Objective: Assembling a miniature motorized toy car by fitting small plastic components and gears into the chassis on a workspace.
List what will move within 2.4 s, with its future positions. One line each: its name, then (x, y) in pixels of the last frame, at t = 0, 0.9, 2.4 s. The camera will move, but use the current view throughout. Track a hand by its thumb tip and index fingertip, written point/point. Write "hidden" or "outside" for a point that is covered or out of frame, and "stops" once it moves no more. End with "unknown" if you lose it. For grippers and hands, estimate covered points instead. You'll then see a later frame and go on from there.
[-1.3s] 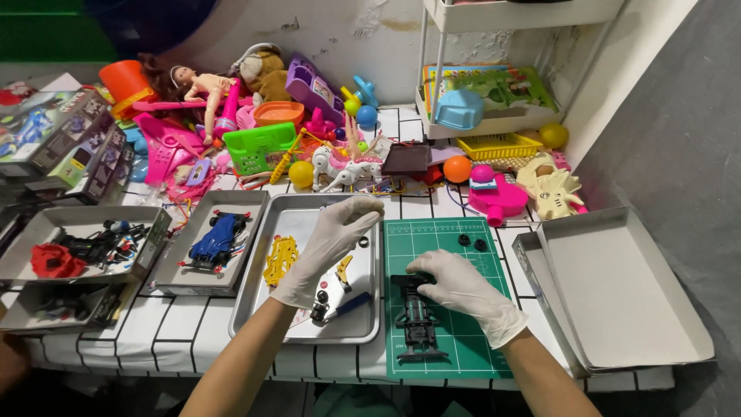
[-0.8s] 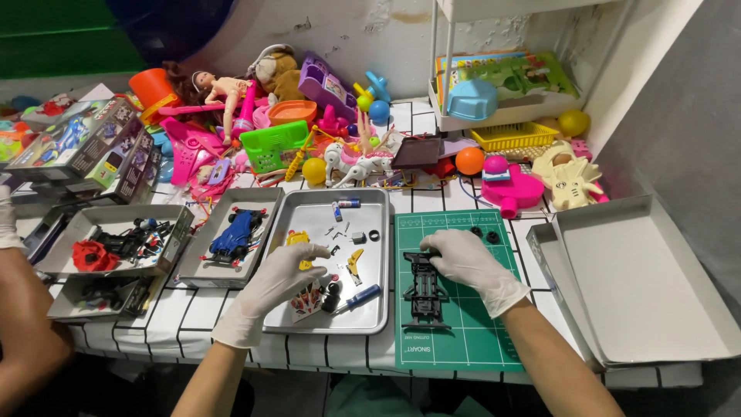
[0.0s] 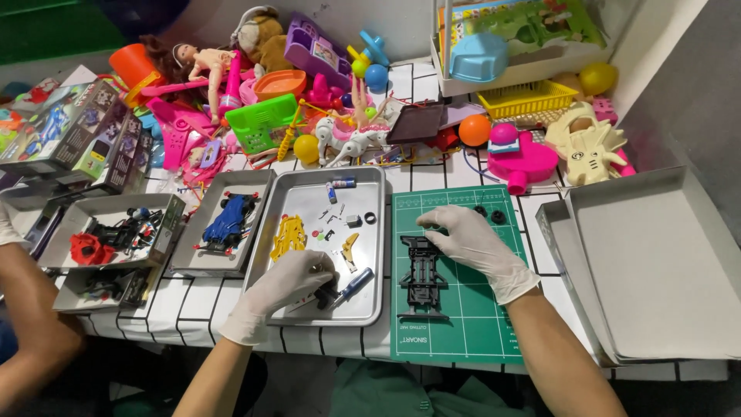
small clear plastic bag of parts: (304, 297) (302, 296) (287, 292)
left hand: (335, 275)/(339, 271) (311, 284)/(318, 272) (290, 275)/(295, 267)
right hand: (426, 233)/(417, 223) (427, 252)/(419, 250) (376, 245)/(371, 244)

